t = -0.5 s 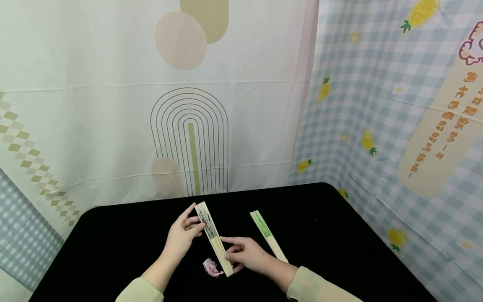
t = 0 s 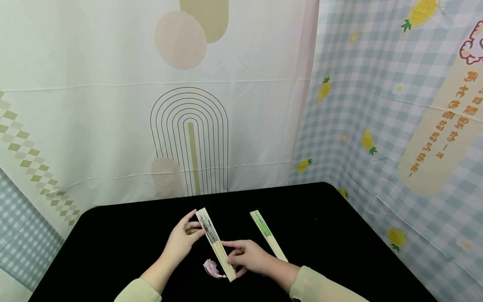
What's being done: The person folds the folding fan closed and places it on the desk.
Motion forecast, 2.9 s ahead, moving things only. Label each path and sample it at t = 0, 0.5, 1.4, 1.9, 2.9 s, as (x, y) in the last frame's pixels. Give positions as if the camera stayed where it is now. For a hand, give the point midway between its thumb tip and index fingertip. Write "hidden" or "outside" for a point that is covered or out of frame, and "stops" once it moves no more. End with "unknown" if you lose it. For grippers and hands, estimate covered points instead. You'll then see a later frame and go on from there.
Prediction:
folding fan with gray print and pink tassel: (216, 244) (217, 250) (219, 256) stops
left hand: (203, 219) (202, 227) (204, 236) stops
right hand: (225, 251) (226, 256) (227, 261) stops

